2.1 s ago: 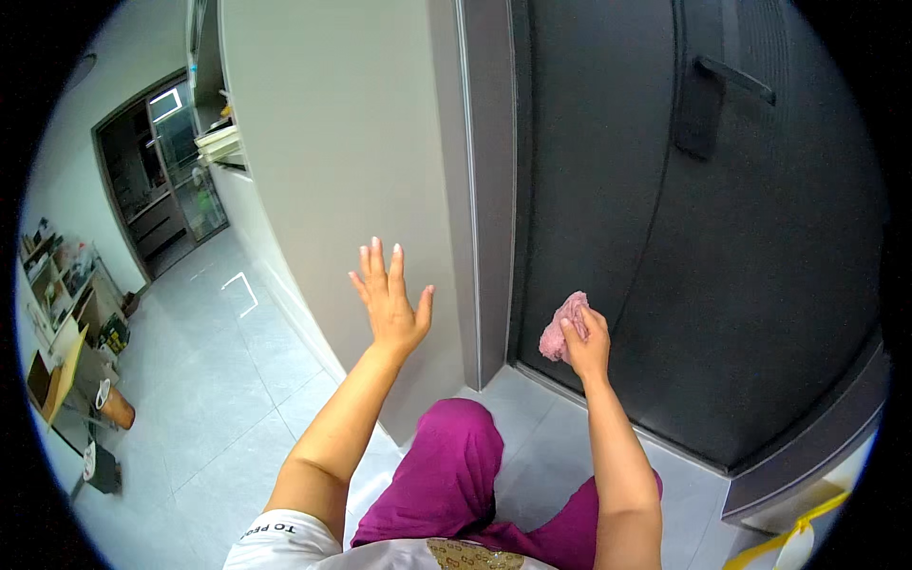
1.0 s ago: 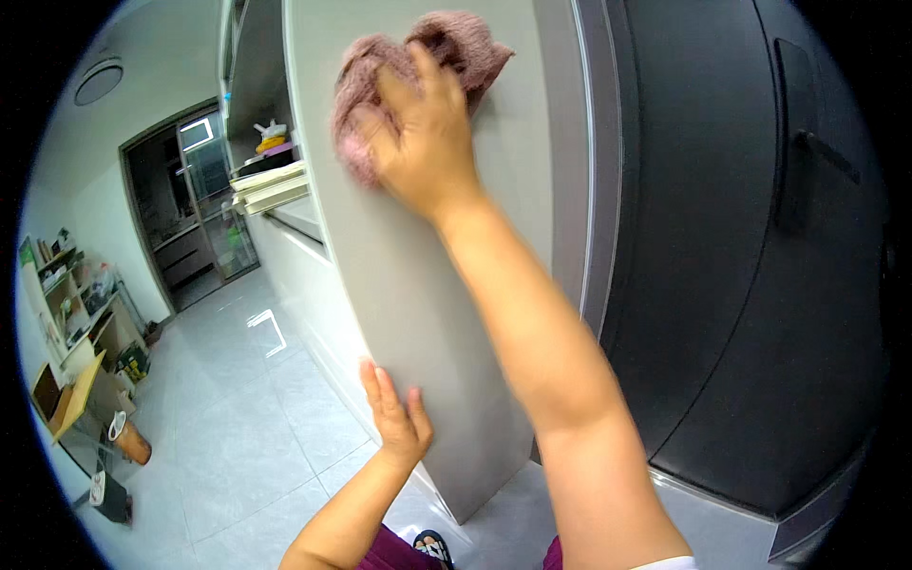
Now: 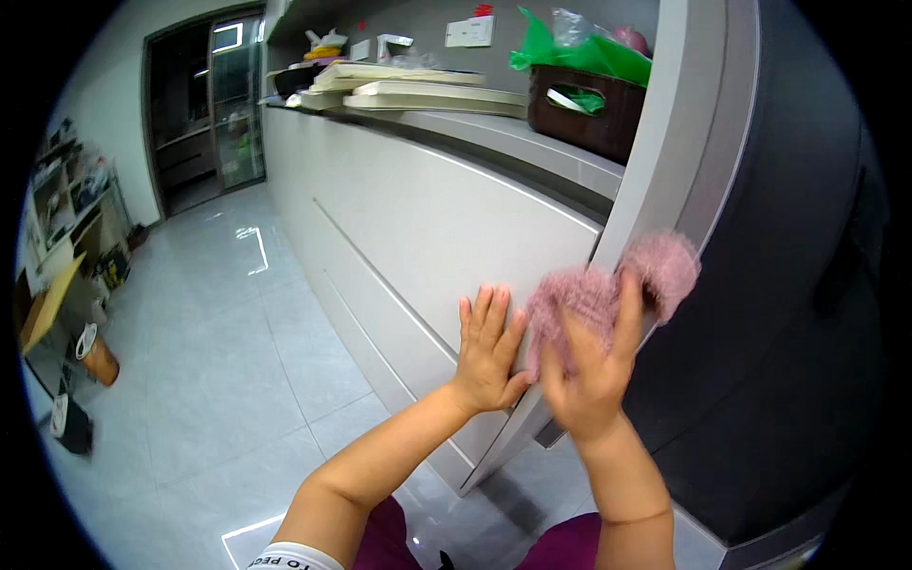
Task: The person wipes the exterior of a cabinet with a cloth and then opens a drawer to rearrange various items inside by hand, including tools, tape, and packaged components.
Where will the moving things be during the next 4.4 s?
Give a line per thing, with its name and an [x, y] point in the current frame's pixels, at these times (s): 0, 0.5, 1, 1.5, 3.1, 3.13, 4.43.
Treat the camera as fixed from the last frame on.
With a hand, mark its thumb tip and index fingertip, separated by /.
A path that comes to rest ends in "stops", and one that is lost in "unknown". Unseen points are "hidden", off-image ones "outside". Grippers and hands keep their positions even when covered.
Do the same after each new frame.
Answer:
pink cleaning cloth: [610, 299] [566, 281] [513, 310] [505, 456] [461, 479] [459, 479] [491, 222]
left hand: [537, 369]/[521, 307] [504, 317]/[486, 255] [432, 295]/[425, 235] [438, 297]/[423, 235] [489, 381]/[487, 338] [490, 382]/[487, 339] [388, 324]/[387, 283]
right hand: [554, 336]/[558, 304] [523, 317]/[526, 275] [477, 333]/[485, 302] [497, 451]/[521, 458] [470, 486]/[468, 477] [465, 482]/[463, 474] [432, 268]/[431, 237]

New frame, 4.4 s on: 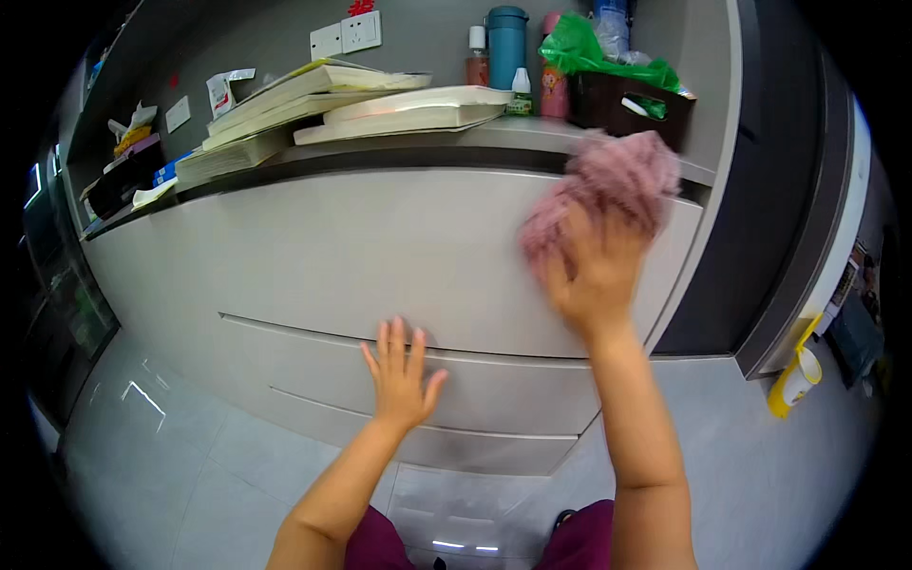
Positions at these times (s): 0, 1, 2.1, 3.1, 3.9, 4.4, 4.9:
pink cleaning cloth: [606, 192] [335, 180] [423, 318] [452, 365] [333, 352] [256, 337] [540, 360]
left hand: [444, 375]/[424, 332] [327, 312]/[298, 262] [319, 306]/[288, 258] [315, 308]/[288, 261] [274, 375]/[275, 374] [229, 362]/[242, 364] [282, 364]/[274, 344]
right hand: [530, 271]/[535, 236] [321, 211]/[309, 178] [401, 338]/[428, 298] [424, 367]/[445, 349] [323, 354]/[321, 343] [257, 358]/[247, 342] [516, 349]/[536, 337]

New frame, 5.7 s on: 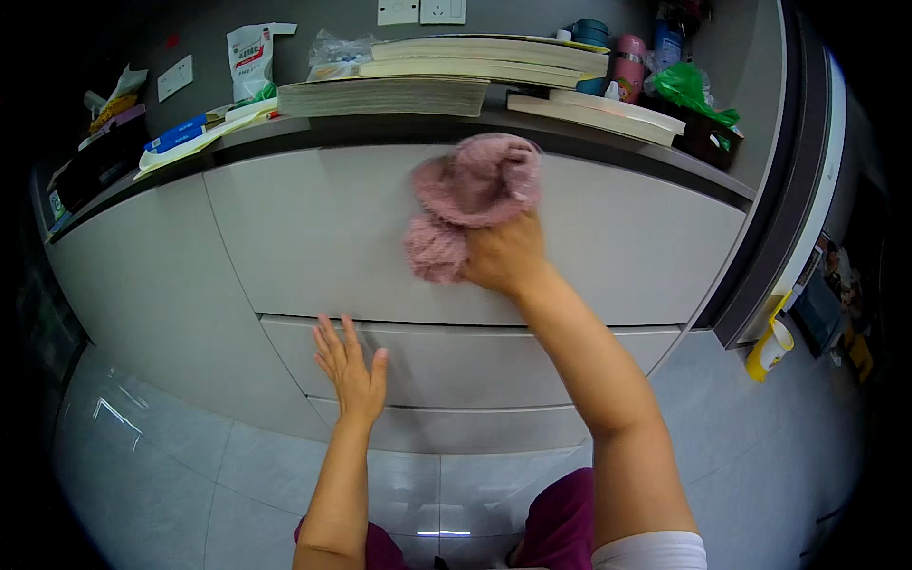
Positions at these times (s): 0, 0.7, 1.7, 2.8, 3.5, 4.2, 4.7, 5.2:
pink cleaning cloth: [473, 199] [333, 207] [589, 339] [584, 328] [643, 242] [614, 282] [681, 237] [654, 274]
left hand: [383, 350]/[343, 316] [350, 363]/[318, 342] [466, 370]/[448, 330] [471, 368]/[449, 329] [469, 367]/[445, 328] [541, 296]/[545, 242] [546, 298]/[552, 245] unknown
right hand: [442, 240]/[442, 187] [301, 256]/[299, 219] [558, 339]/[573, 319] [544, 335]/[566, 307] [606, 253]/[624, 218] [575, 281]/[605, 249] [639, 247]/[664, 218] [622, 274]/[644, 241]

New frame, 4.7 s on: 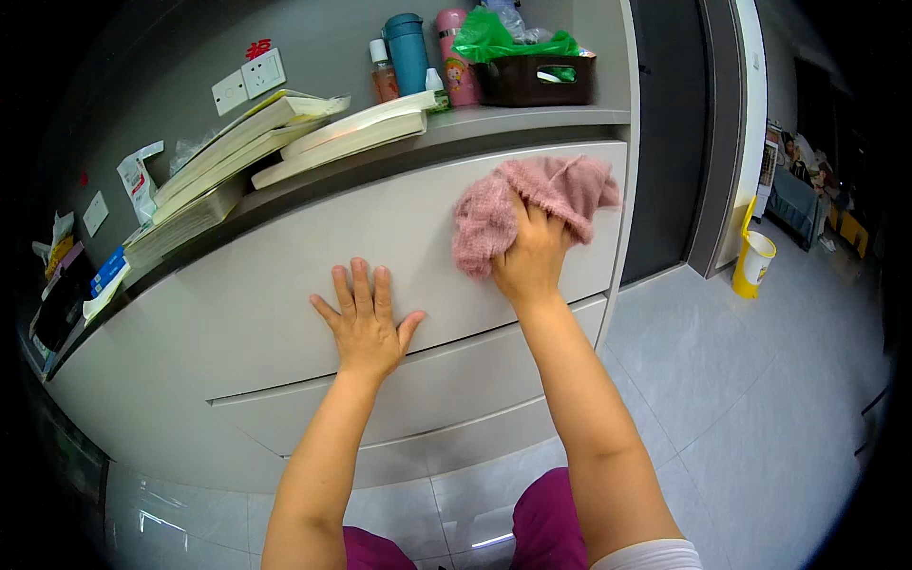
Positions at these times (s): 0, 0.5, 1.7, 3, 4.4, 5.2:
pink cleaning cloth: [530, 201] [508, 254] [525, 218] [515, 223] [515, 228] [526, 213]
right hand: [483, 232]/[500, 189] [469, 268]/[481, 225] [483, 244]/[497, 203] [504, 196]/[512, 197] [511, 200]/[518, 202] [503, 195]/[508, 195]

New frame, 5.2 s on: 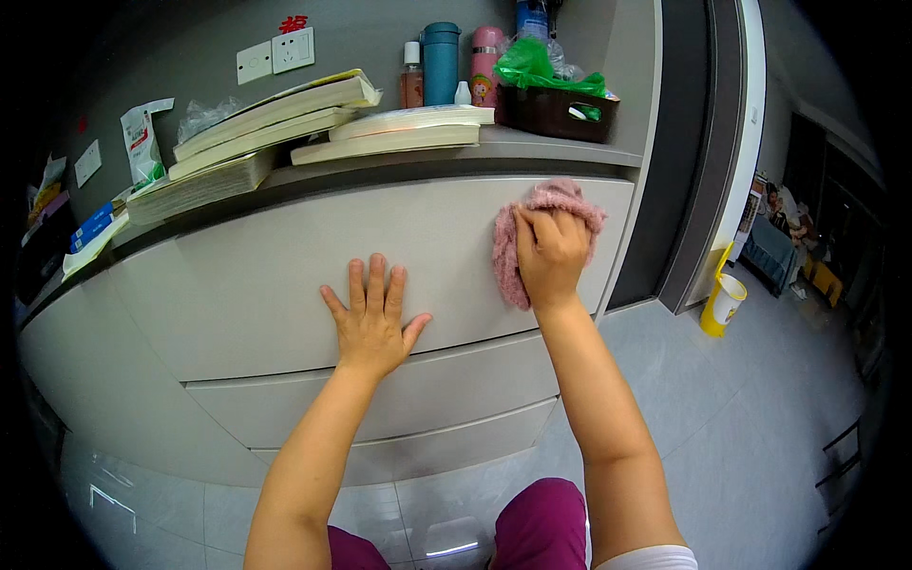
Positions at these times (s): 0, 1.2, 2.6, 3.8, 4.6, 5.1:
pink cleaning cloth: [539, 232] [469, 421] [600, 277] [577, 360] [554, 354] [550, 400]
right hand: [520, 212]/[525, 212] [454, 379]/[454, 370] [597, 271]/[618, 256] [583, 351]/[592, 344] [569, 361]/[587, 349] [554, 400]/[557, 400]

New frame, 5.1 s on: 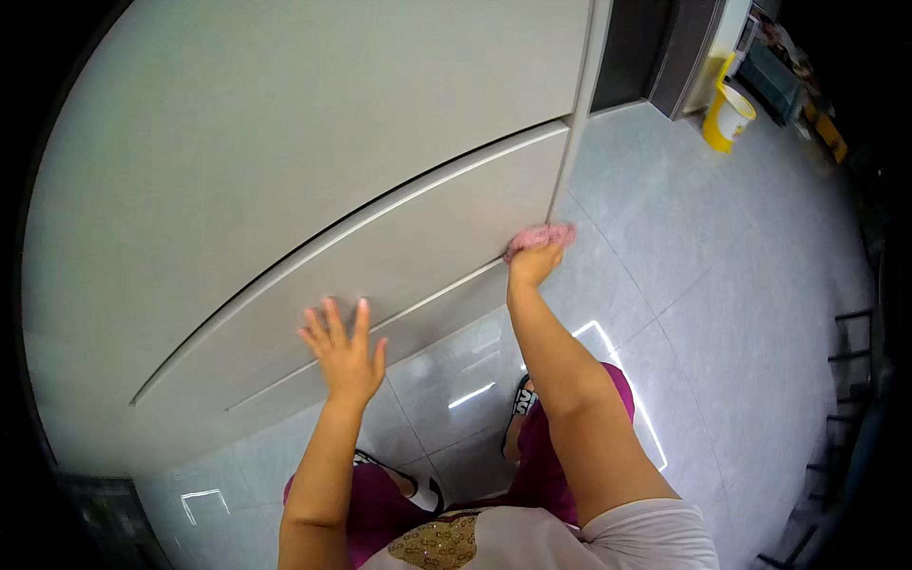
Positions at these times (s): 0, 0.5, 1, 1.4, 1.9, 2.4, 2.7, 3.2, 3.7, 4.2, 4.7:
pink cleaning cloth: [540, 238] [417, 334] [528, 294] [402, 375] [415, 391] [356, 411] [430, 395] [481, 363] [531, 333] [549, 327] [567, 320]
light grey tool drawer: [395, 342] [397, 342] [418, 375] [416, 381] [409, 395] [404, 404] [396, 406] [403, 400] [389, 412] [365, 424] [385, 413]
left hand: [380, 340]/[365, 303] [377, 354]/[356, 331] [403, 388]/[391, 377] [397, 402]/[397, 393] [397, 411]/[397, 389] [329, 437]/[317, 421] [336, 433]/[328, 425] [328, 434]/[329, 433] [329, 437]/[329, 427] [285, 428]/[267, 425] [335, 415]/[338, 425]
right hand: [544, 238]/[550, 237] [425, 342]/[414, 318] [530, 286]/[538, 266] [402, 393]/[398, 377] [418, 389]/[416, 373] [368, 428]/[353, 417] [428, 402]/[417, 384] [489, 366]/[465, 355] [539, 338]/[529, 311] [304, 451]/[292, 431] [576, 324]/[559, 300]

